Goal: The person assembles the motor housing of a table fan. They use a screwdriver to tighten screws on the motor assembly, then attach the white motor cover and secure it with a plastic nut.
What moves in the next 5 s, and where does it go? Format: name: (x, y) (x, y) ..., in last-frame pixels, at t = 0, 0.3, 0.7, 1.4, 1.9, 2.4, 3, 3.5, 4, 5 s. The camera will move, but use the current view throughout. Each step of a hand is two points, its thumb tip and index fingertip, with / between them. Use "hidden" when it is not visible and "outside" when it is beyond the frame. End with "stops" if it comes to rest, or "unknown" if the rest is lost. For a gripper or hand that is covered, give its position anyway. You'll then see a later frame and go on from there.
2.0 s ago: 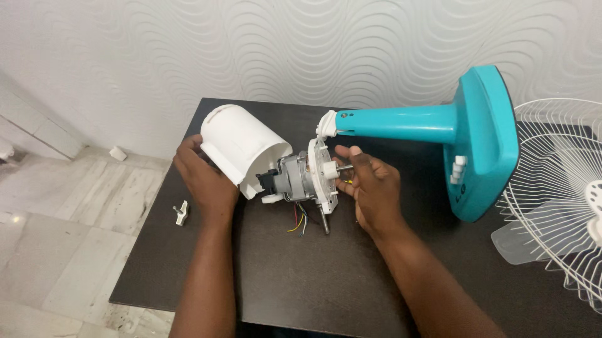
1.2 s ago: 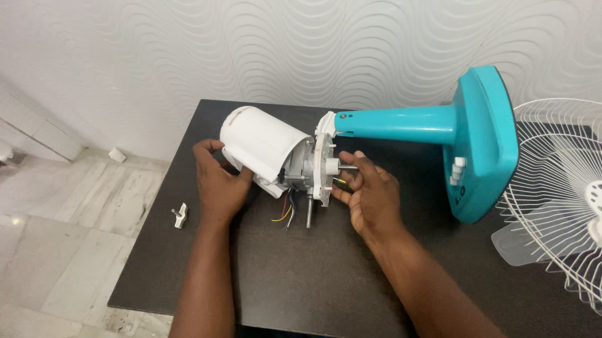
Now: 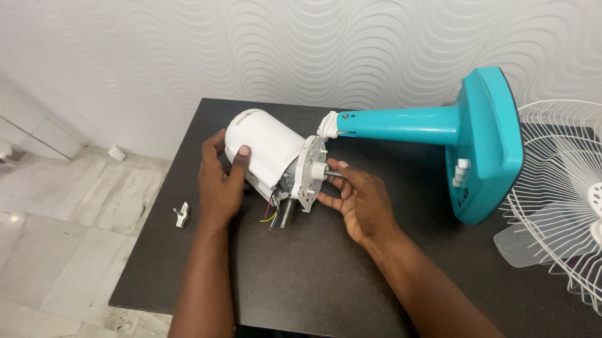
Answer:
white plastic motor cover: (264, 147) (262, 147) (261, 148) (264, 146) (269, 148) (269, 149) (256, 157) (257, 159) (259, 161) (261, 163)
fan motor with shaft and white vented plate: (302, 173) (299, 174) (297, 175) (299, 183) (306, 178) (307, 180) (295, 192) stops
left hand: (245, 146)/(224, 131) (242, 145)/(221, 132) (238, 147)/(222, 130) (225, 146)/(221, 127) (219, 137)/(225, 127) (218, 138)/(226, 121) (192, 141)/(231, 129) (201, 141)/(229, 133) (211, 140)/(234, 135) (212, 142)/(237, 137)
right hand: (344, 164)/(345, 181) (340, 171)/(324, 174) (336, 175)/(315, 172) (292, 202)/(319, 147) (305, 190)/(325, 153) (305, 186)/(327, 141) (291, 208)/(297, 170) (290, 208)/(297, 168) (290, 207)/(293, 168) (292, 203)/(307, 185)

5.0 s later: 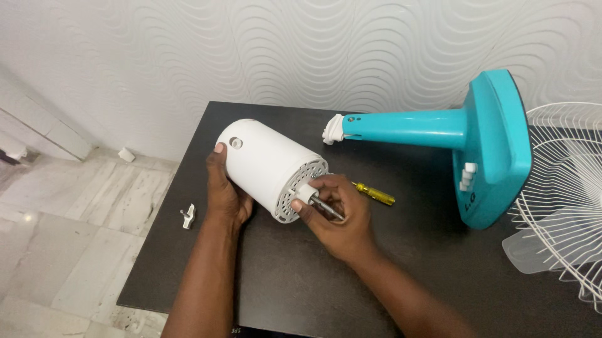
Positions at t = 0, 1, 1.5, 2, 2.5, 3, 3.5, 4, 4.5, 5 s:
white plastic motor cover: (266, 165) (271, 165) (277, 168) (281, 161) (278, 164) (278, 168) stops
fan motor with shaft and white vented plate: (302, 190) (307, 188) (309, 190) (310, 188) (308, 187) (310, 186) (311, 186) (312, 186) stops
left hand: (218, 144)/(242, 139) (223, 143)/(248, 138) (230, 155)/(238, 134) (238, 141)/(237, 128) (228, 138)/(237, 134) (233, 140)/(244, 135) (233, 139)/(254, 130) (234, 139)/(248, 134) (233, 139)/(255, 131) (235, 139)/(255, 129)
right hand: (296, 205)/(311, 186) (323, 179)/(318, 184) (320, 186)/(314, 186) (307, 194)/(314, 187) (306, 208)/(315, 186) (308, 190)/(323, 181) (313, 185)/(321, 182) (316, 184)/(324, 183) (315, 186)/(323, 184) (319, 180)/(334, 169)

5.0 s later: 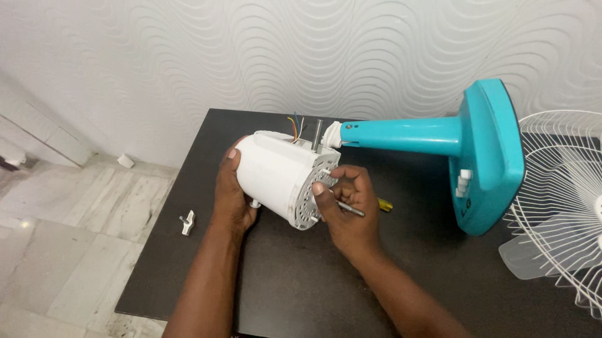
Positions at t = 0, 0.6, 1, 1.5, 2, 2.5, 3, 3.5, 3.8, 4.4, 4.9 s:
white plastic motor cover: (278, 175) (286, 173) (290, 170) (275, 161) (274, 163) (279, 160) (282, 162) (288, 158) stops
left hand: (234, 147)/(253, 137) (244, 150)/(254, 137) (259, 164)/(258, 134) (308, 189)/(295, 164) (295, 189)/(286, 167) (295, 192)/(284, 182) (298, 187)/(293, 184) (292, 189)/(274, 157) (296, 187)/(277, 160) (299, 188)/(279, 162) (304, 198)/(248, 137)
right hand: (316, 187)/(331, 175) (319, 185)/(341, 147) (313, 190)/(333, 151) (304, 201)/(327, 153) (295, 205)/(323, 154) (294, 210)/(318, 158) (290, 222)/(316, 157) (294, 211)/(319, 162) (291, 216)/(320, 164) (291, 215)/(320, 153) (294, 211)/(317, 153)

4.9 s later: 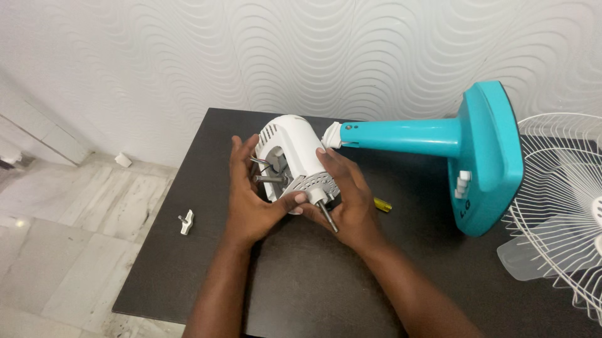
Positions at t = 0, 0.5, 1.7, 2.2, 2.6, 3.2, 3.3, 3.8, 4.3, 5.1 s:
white plastic motor cover: (293, 153) (298, 158) (298, 159) (301, 154) (299, 157) (308, 160) (308, 159) (307, 158) (301, 159) (293, 158)
fan motor with shaft and white vented plate: (311, 190) (317, 191) (321, 189) (327, 183) (323, 186) (333, 186) (334, 186) (329, 187) (322, 191) (312, 193)
left hand: (306, 195)/(250, 134) (308, 219)/(264, 140) (284, 181)/(252, 135) (315, 213)/(287, 151) (307, 200)/(277, 149) (313, 208)/(281, 148) (314, 208)/(287, 153) (309, 210)/(277, 145) (292, 189)/(272, 140) (290, 189)/(268, 146)
right hand: (296, 208)/(320, 151) (302, 207)/(324, 154) (312, 194)/(335, 149) (315, 187)/(342, 146) (310, 191)/(337, 151) (309, 195)/(345, 152) (308, 195)/(347, 155) (303, 198)/(343, 151) (299, 203)/(334, 153) (301, 220)/(331, 148)

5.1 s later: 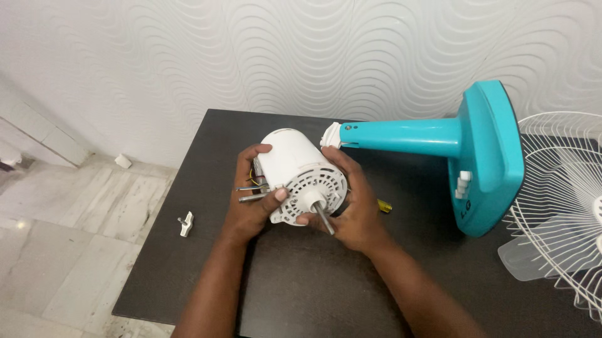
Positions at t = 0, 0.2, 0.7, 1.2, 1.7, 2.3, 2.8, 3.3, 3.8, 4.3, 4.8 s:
white plastic motor cover: (292, 160) (283, 146) (277, 141) (275, 138) (281, 146) (287, 154) (285, 152) (280, 155) (282, 153) (282, 151) (282, 147)
fan motor with shaft and white vented plate: (310, 194) (295, 184) (286, 181) (279, 179) (290, 183) (301, 195) (302, 190) (304, 185) (305, 185) (305, 183) (302, 181)
left hand: (288, 191)/(266, 147) (260, 178)/(253, 144) (246, 173)/(250, 145) (238, 169)/(250, 145) (253, 176)/(254, 144) (271, 188)/(263, 148) (274, 184)/(261, 143) (293, 186)/(255, 139) (293, 190)/(255, 139) (292, 186)/(242, 138) (288, 183)/(250, 147)
right hand: (299, 222)/(329, 150) (309, 198)/(320, 154) (304, 198)/(312, 151) (303, 203)/(312, 150) (324, 186)/(316, 156) (328, 178)/(330, 172) (327, 173)/(323, 166) (320, 178)/(319, 162) (315, 183)/(327, 157) (317, 186)/(331, 158) (312, 193)/(330, 156)

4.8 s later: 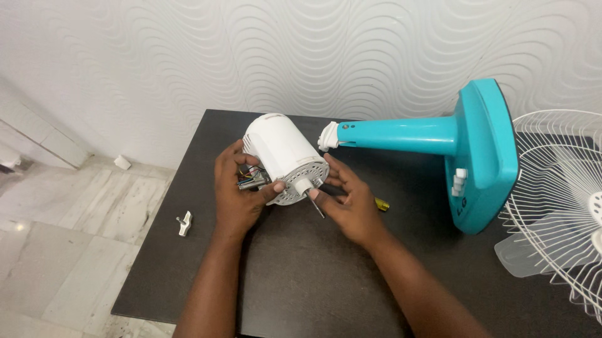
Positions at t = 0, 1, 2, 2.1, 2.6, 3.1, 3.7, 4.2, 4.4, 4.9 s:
fan motor with shaft and white vented plate: (300, 182) (300, 170) stops
left hand: (287, 184)/(248, 148) (282, 170)/(265, 177) (285, 173)/(270, 174) (285, 173)/(270, 179) stops
right hand: (310, 194)/(328, 157) (314, 199)/(317, 165) (317, 189)/(326, 195) (317, 184)/(332, 207) (311, 193)/(326, 182) (317, 191)/(323, 188) (312, 192)/(320, 180) (314, 190)/(320, 173) (316, 190)/(321, 174) (326, 176)/(318, 176)

